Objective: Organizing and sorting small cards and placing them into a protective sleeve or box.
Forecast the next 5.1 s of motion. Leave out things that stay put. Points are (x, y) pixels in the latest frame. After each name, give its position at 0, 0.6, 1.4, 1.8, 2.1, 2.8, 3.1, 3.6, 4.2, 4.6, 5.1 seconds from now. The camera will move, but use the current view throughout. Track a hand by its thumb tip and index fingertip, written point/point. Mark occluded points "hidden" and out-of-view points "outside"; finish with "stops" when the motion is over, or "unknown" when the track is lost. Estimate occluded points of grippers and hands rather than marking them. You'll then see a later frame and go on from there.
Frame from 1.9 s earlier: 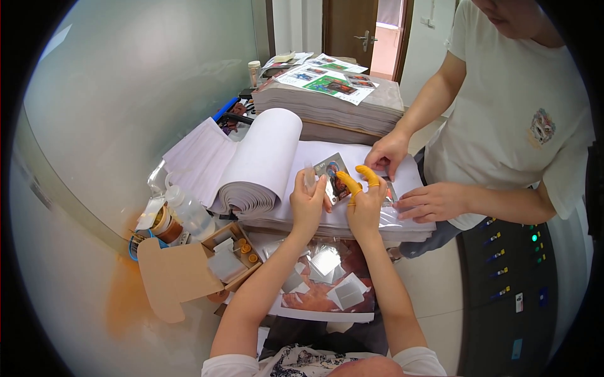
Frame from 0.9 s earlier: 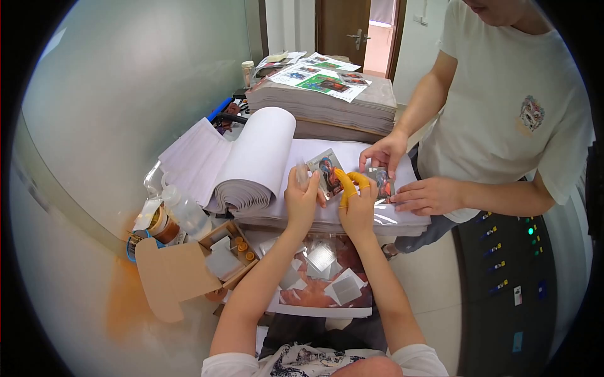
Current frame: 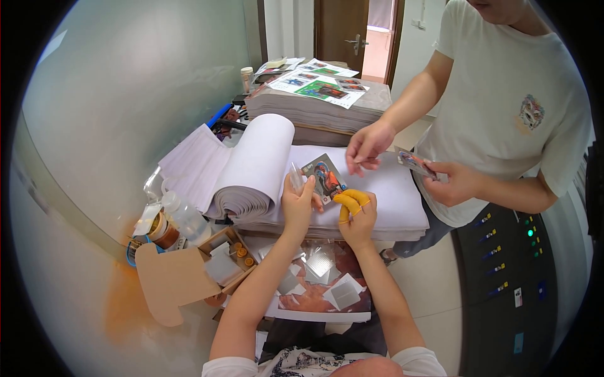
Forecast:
clear plastic sleeves: (296, 178) (293, 179) (294, 174) (311, 183) (316, 188) (316, 189) (313, 189) (306, 185) stops
printed picture card: (355, 87) (355, 87) (355, 87) (355, 87) (355, 87) (366, 95) (352, 85) (313, 145) (313, 144) (317, 141) (327, 139)
left hand: (312, 177)/(303, 173) (307, 175)/(308, 175) (309, 174)/(310, 174) (322, 181)/(322, 181) (325, 187)/(326, 186) (326, 187)/(327, 188) (322, 187)/(324, 188) (318, 183)/(320, 183) unknown
right hand: (344, 205)/(339, 197) (347, 204)/(345, 200) (341, 199)/(339, 195) (362, 104)/(361, 94) (359, 89)/(360, 77) (371, 104)/(379, 101) (364, 92)/(366, 90) (325, 153)/(325, 146) (324, 153)/(325, 146) (328, 148)/(328, 142) (341, 145)/(336, 140)

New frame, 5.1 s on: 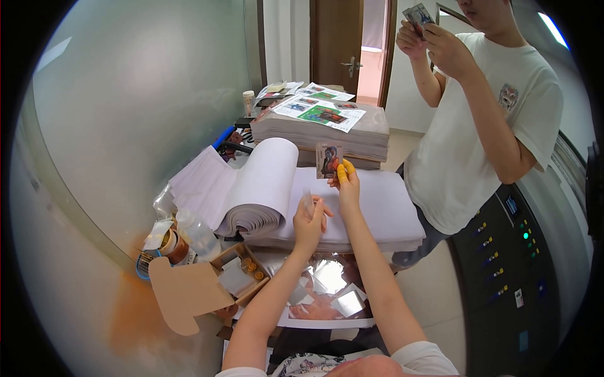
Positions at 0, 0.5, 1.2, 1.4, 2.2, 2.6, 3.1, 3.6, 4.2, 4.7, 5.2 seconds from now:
printed picture card: (329, 160) (329, 162) (331, 157) (349, 120) (361, 119) stops
right hand: (341, 165)/(336, 161) (342, 165)/(336, 161) (345, 162)/(344, 155) (358, 127)/(359, 121) (320, 172)/(324, 159) (324, 200)/(322, 195) (337, 188)/(331, 185) (340, 210)/(334, 203) (366, 308)/(351, 295) (360, 299)/(353, 289) (362, 309)/(350, 294)

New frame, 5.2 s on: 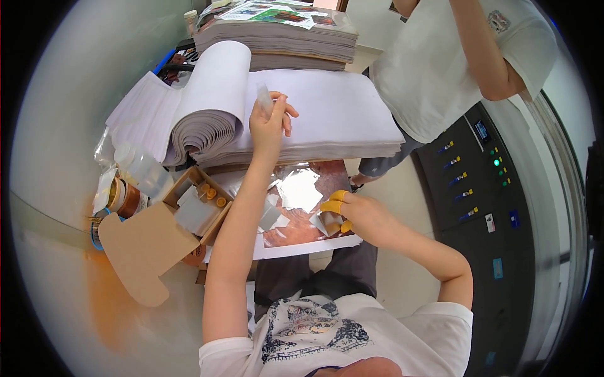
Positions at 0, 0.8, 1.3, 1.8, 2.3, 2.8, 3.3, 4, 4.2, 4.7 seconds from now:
clear plastic sleeves: (265, 100) (281, 116) (322, 147) (353, 172) (351, 174) (352, 172) (345, 167) (344, 163) stops
ribbed silver square sheet: (330, 221) (351, 192) (384, 179) (399, 179) (399, 182) (386, 182) (393, 181) (360, 186) (373, 178) (358, 190)
left hand: (282, 97)/(285, 98) (300, 116)/(299, 117) (330, 132)/(334, 134) (363, 183)/(363, 180) (368, 196)/(363, 186) (367, 187)/(366, 178) (365, 183)/(360, 170) (361, 177)/(357, 166) stops
right hand: (344, 226)/(329, 209) (342, 212)/(355, 174) (386, 182)/(380, 171) (398, 187)/(404, 175) (400, 193)/(408, 177) (388, 188)/(395, 176) (391, 190)/(401, 176) (353, 201)/(370, 173) (364, 192)/(380, 173) (371, 193)/(375, 180)

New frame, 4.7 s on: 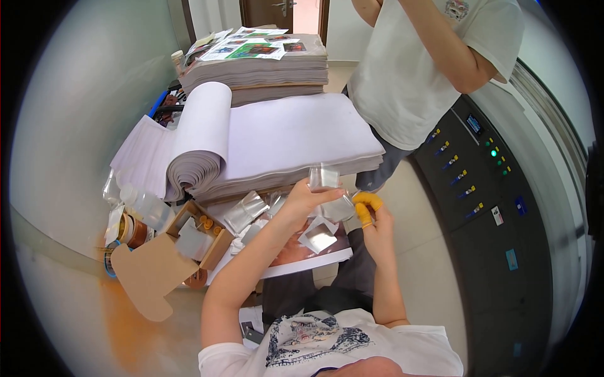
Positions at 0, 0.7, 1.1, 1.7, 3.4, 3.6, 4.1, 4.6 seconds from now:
clear plastic sleeves: (324, 182) (312, 180) (257, 142) (245, 146) (240, 149) (247, 147) (283, 162) (281, 165)
ribbed silver square sheet: (339, 207) (345, 199) (302, 215) hidden hidden hidden hidden hidden
stack of shiny film squares: (288, 216) (288, 216) (288, 216) (288, 216) (286, 212) (290, 191) (304, 192) (303, 192)
left hand: (342, 193)/(339, 184) (327, 174)/(327, 173) (265, 136)/(266, 137) (258, 139)/(258, 136) (256, 144)/(256, 140) (262, 142)/(262, 139) (293, 160)/(295, 159) (294, 162)/(295, 159)
right hand: (357, 209)/(358, 195) (361, 202)/(365, 189) (313, 203)/(305, 197) (292, 204)/(294, 191) (292, 192)/(292, 186) (302, 174)/(303, 169) (312, 180)/(310, 172) (311, 180)/(311, 168)

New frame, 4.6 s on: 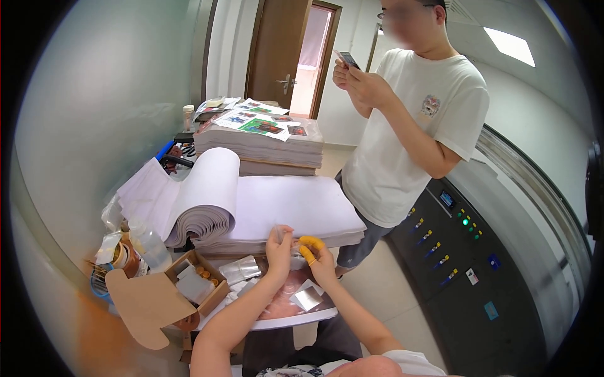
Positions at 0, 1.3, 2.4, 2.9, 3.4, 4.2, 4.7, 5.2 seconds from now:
clear plastic sleeves: (277, 234) (277, 235) (284, 237) (281, 238) (279, 238) (278, 238) (292, 239) (297, 237)
stack of shiny film squares: (295, 258) (301, 259) (301, 262) (302, 262) (301, 264) (299, 261) (314, 259) (316, 259)
left hand: (289, 232)/(290, 230) (291, 232)/(292, 230) (295, 236)/(296, 236) (295, 237)/(296, 235) (293, 238)/(294, 235) (293, 235)/(293, 232) (304, 237)/(304, 236) (307, 237)/(308, 235)
right hand: (302, 250)/(302, 239) (310, 253)/(311, 236) (307, 260)/(313, 235) (311, 261)/(311, 239) (311, 282)/(316, 261) (306, 266)/(308, 248) (313, 263)/(321, 241) (320, 262)/(320, 251)

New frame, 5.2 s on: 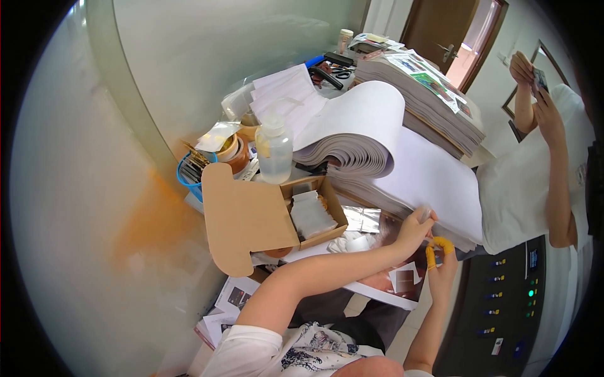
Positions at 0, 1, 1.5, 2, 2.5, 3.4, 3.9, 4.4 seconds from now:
clear plastic sleeves: (424, 214) (449, 275) (437, 298) (438, 302) (439, 299) hidden hidden hidden
stack of shiny film squares: (431, 247) (415, 236) (393, 240) (389, 237) (389, 237) hidden hidden hidden
left hand: (433, 219)/(434, 218) (449, 268)/(453, 265) (439, 287)/(444, 283) (441, 290)/(438, 287) (451, 283)/(454, 280) (426, 250)/(432, 241) (436, 255)/(440, 242) (442, 254)/(446, 249)
right hand: (430, 251)/(437, 241) (437, 246)/(441, 238) (400, 235)/(402, 227) (404, 205)/(401, 196) (318, 208)/(317, 194) (306, 204)/(302, 192) (317, 202)/(311, 189) (317, 204)/(315, 192)

